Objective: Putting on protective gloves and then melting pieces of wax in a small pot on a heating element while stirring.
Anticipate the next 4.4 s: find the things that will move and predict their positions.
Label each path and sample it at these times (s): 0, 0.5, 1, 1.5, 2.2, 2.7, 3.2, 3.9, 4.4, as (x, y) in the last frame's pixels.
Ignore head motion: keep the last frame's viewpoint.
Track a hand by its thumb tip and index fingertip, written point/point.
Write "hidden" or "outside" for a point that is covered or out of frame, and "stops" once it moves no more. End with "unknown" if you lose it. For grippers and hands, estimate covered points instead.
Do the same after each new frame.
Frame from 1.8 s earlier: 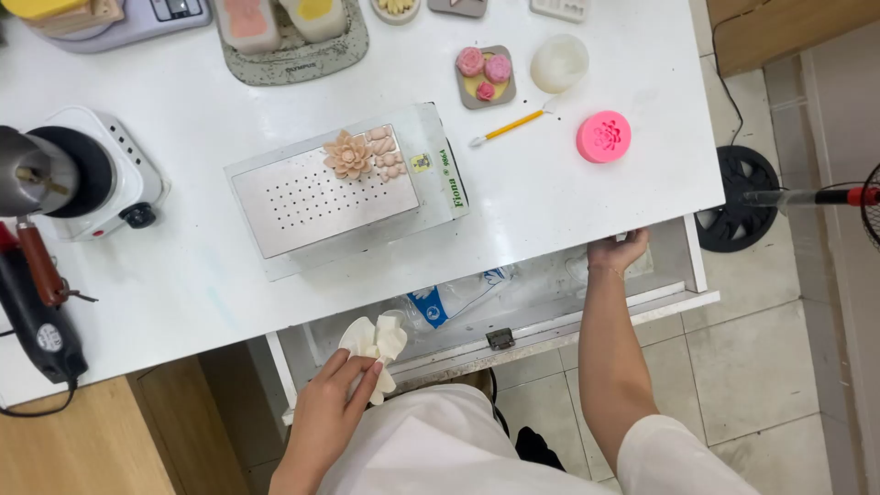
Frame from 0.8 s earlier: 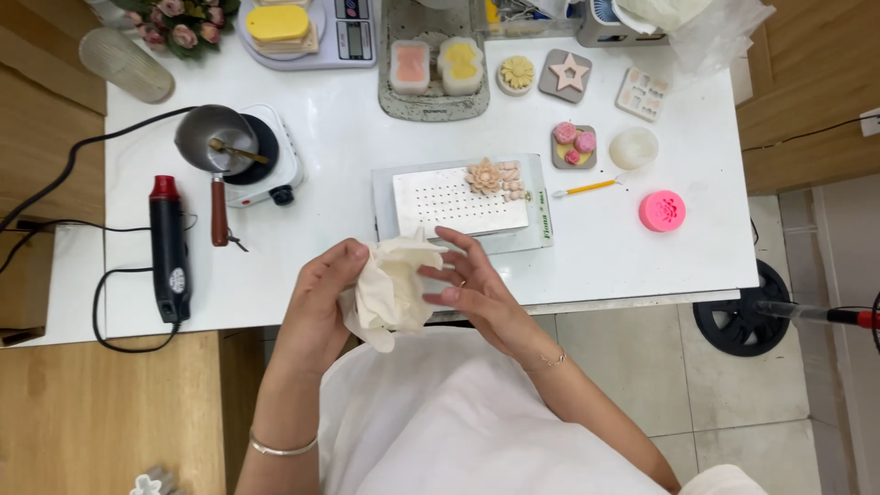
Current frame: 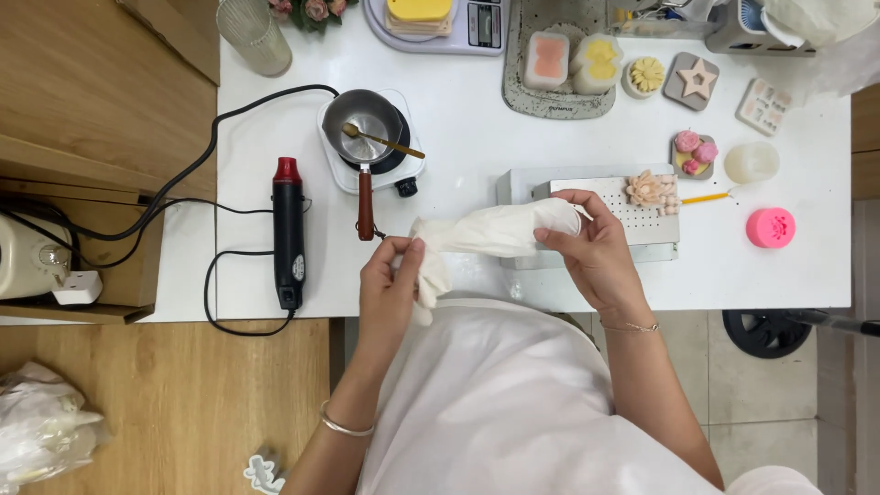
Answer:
white latex glove: (498, 230) (495, 230) (491, 232) (483, 255) (490, 252) (515, 266) (510, 257) (505, 216) (513, 210)
white latex glove: (429, 275) (426, 227) stops
left hand: (419, 245)/(426, 258) (515, 275)/(492, 249) (530, 287)/(513, 294) (537, 287)/(520, 296) (519, 295)/(500, 295) (534, 311)/(524, 316) (547, 308)/(534, 323) (574, 307)/(560, 314) (560, 296)/(534, 260)
right hand: (542, 232)/(556, 204) (526, 232)/(521, 223) (544, 265)/(556, 249) (529, 309)/(518, 304) (520, 266)/(504, 267) (538, 263)/(513, 262) (506, 262)/(490, 256) (500, 179)/(480, 173) (534, 185)/(495, 167)

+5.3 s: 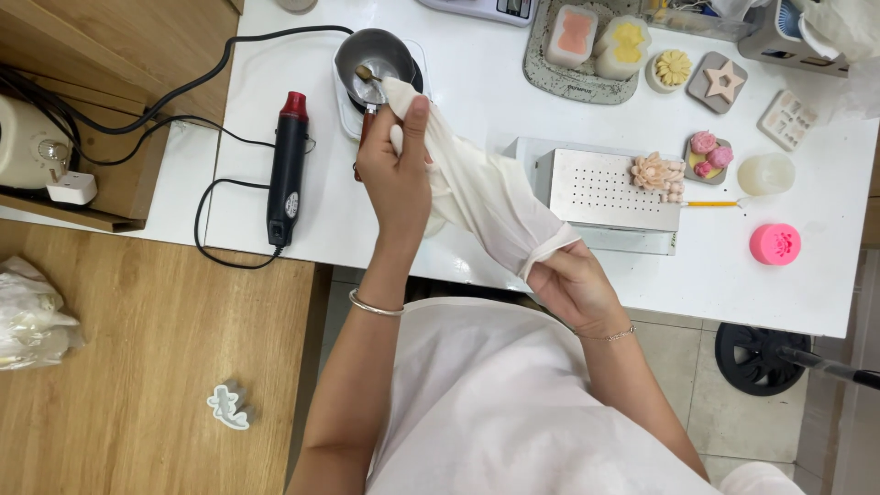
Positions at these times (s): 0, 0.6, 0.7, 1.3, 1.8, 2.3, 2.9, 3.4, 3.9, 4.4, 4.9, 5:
white latex glove: (484, 193) (488, 190) (487, 175) (487, 169) (506, 186) (510, 181) (509, 171) (548, 148) (468, 159) hidden hidden hidden
white latex glove: (419, 183) (419, 183) (419, 183) (419, 183) (419, 183) (419, 183) (419, 183) (419, 183) (419, 183) (419, 183) (433, 187) (435, 195)
left hand: (419, 104)/(431, 124) (501, 222)/(490, 219) (502, 218)/(494, 219) (514, 225)/(502, 210) (536, 237)/(522, 245) (540, 255)/(528, 254) (562, 285)/(559, 271) (524, 260)/(514, 250) (522, 227)/(517, 218) (500, 245)/(490, 240) (473, 204)/(462, 208) (493, 218)/(482, 220)
right hand: (540, 241)/(519, 211) (509, 215)/(496, 194) (512, 209)/(505, 202) (506, 201)/(494, 207) (519, 178)/(501, 179) (523, 149)/(493, 142) (522, 99)/(472, 78) (611, 55)/outside (430, 144)/(439, 97) (551, 117)/(516, 107) (478, 178)/(477, 189) (481, 188)/(485, 195)

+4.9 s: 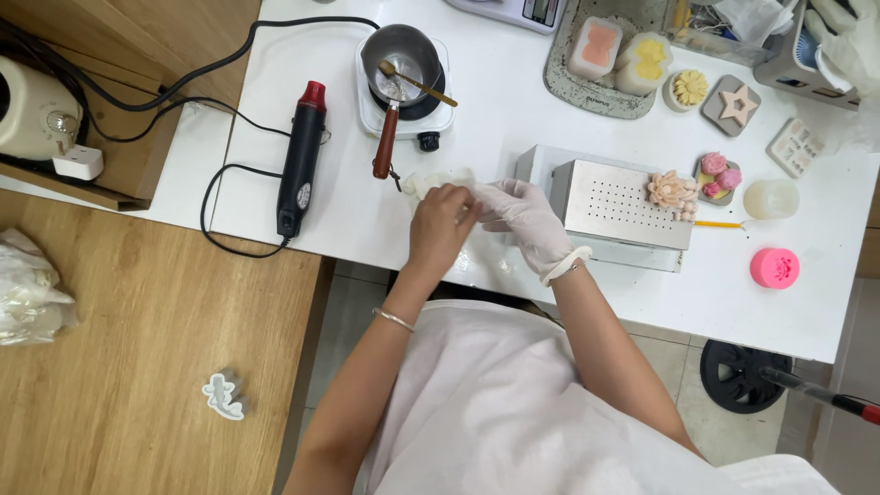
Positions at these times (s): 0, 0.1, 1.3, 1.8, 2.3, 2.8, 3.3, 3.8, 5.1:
white latex glove: (440, 186) (444, 195) (506, 188) (476, 154) (493, 136) (477, 165) (513, 187) (536, 191) (539, 176)
left hand: (479, 205)/(467, 209) (500, 221)/(488, 222) (482, 148)/(489, 145) (455, 144)/(466, 134) (469, 142)/(477, 134) (471, 172)/(462, 142) (523, 171)/(517, 132) (536, 204)/(532, 172) (523, 145)/(509, 100)
right hand: (487, 180)/(484, 190) (490, 190)/(492, 197) (494, 147)/(496, 159) (473, 193)/(481, 193) (476, 202)/(477, 182) (495, 197)/(502, 186) (497, 221)/(502, 216) (511, 226)/(519, 227) (489, 235)/(516, 239)

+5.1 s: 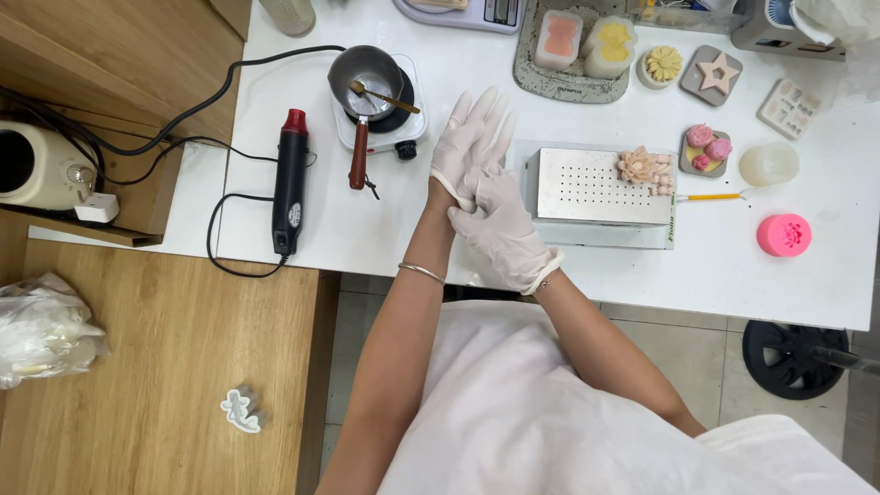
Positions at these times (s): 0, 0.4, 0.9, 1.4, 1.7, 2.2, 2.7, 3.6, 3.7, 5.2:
white latex glove: (473, 144) (468, 138) (426, 113) (478, 104) hidden hidden hidden hidden hidden hidden
yellow wax tablet: hidden outside outside outside outside outside outside outside outside (432, 52)
left hand: (480, 129)/(466, 91) (454, 84)/(468, 67) (417, 55)/(347, 27) (369, 41)/outside (326, 68)/outside (372, 81)/(355, 53) (336, 13)/outside (383, 26)/outside (382, 12)/outside (385, 139)/(396, 146)
right hand: (452, 214)/(476, 213) (459, 222)/(485, 216) (471, 168)/(489, 177) (437, 207)/(444, 182) (483, 180)/(487, 156) (394, 207)/(402, 199) (371, 127)/(372, 90) (335, 141)/(349, 149) (336, 131)/(342, 147) (416, 52)/(427, 44)

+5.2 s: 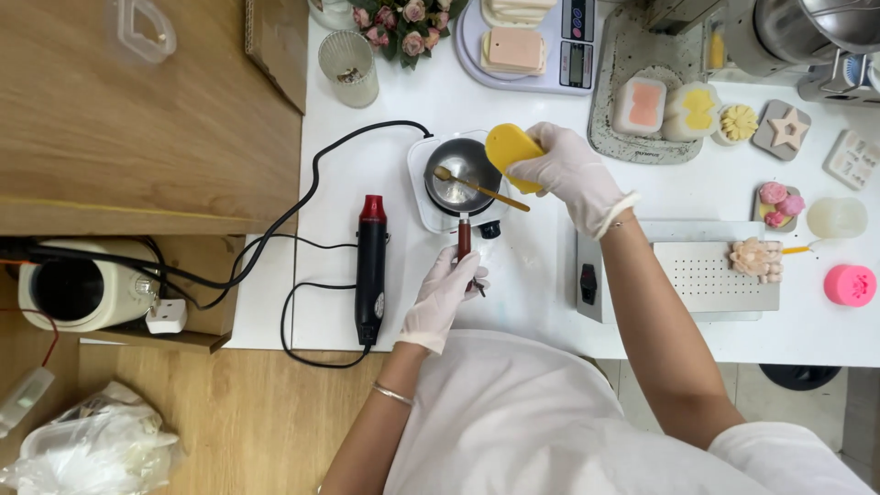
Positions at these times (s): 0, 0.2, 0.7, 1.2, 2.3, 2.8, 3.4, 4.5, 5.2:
yellow wax tablet: (514, 155) (470, 174) (466, 182) (466, 182) (466, 182) (466, 182) (466, 182) (456, 180) (482, 243)
black hot plate knob: (490, 228) (490, 228) (490, 228) (490, 228) (490, 238) (487, 241) (487, 244) stops
left hand: (473, 260)/(475, 254) (467, 255)/(475, 258) (462, 260)/(475, 267) (451, 291)/(443, 276) (404, 360)/(377, 340) (407, 358)/(381, 336) (406, 356)/(380, 334) (422, 335)/(399, 304) (484, 258)/(480, 229)
right hand: (510, 170)/(515, 155) (484, 179)/(487, 160) (498, 197)/(512, 182) (494, 212)/(503, 196) (506, 229)/(475, 245) (501, 232)/(471, 245) (504, 233)/(468, 248) (458, 188)/(475, 171) (485, 243)/(486, 233)

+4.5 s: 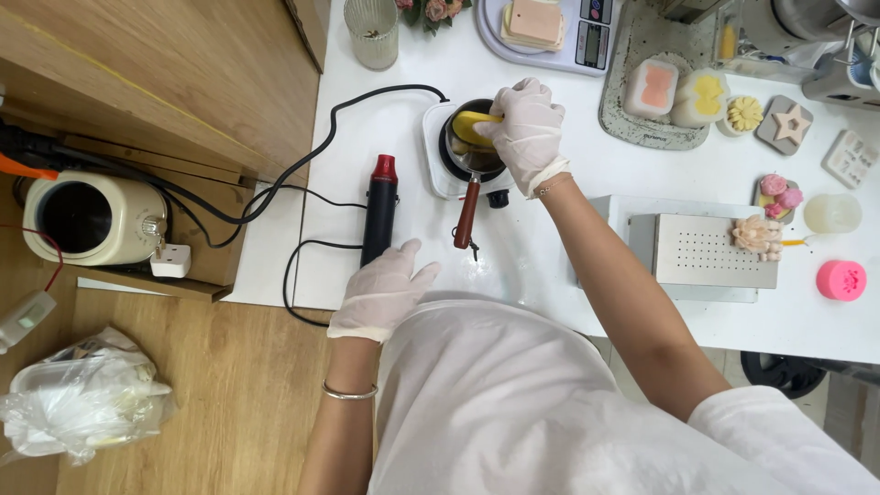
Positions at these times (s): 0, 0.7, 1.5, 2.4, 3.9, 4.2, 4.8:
yellow wax tablet: (474, 128) (498, 184) (491, 150) (488, 146) (472, 137) (455, 152) (479, 147)
left hand: (435, 267)/(412, 242) (504, 189)/(500, 164) (510, 139)/(497, 129) (514, 138)/(489, 140) (489, 96)/(482, 90) (479, 141)/(460, 115) (505, 133)/(488, 130)
right hand: (478, 132)/(495, 115) (504, 179)/(505, 171) (499, 128)/(499, 124) (502, 106)/(504, 99) (491, 91)/(490, 86) (501, 118)/(503, 91) (478, 151)/(483, 149)

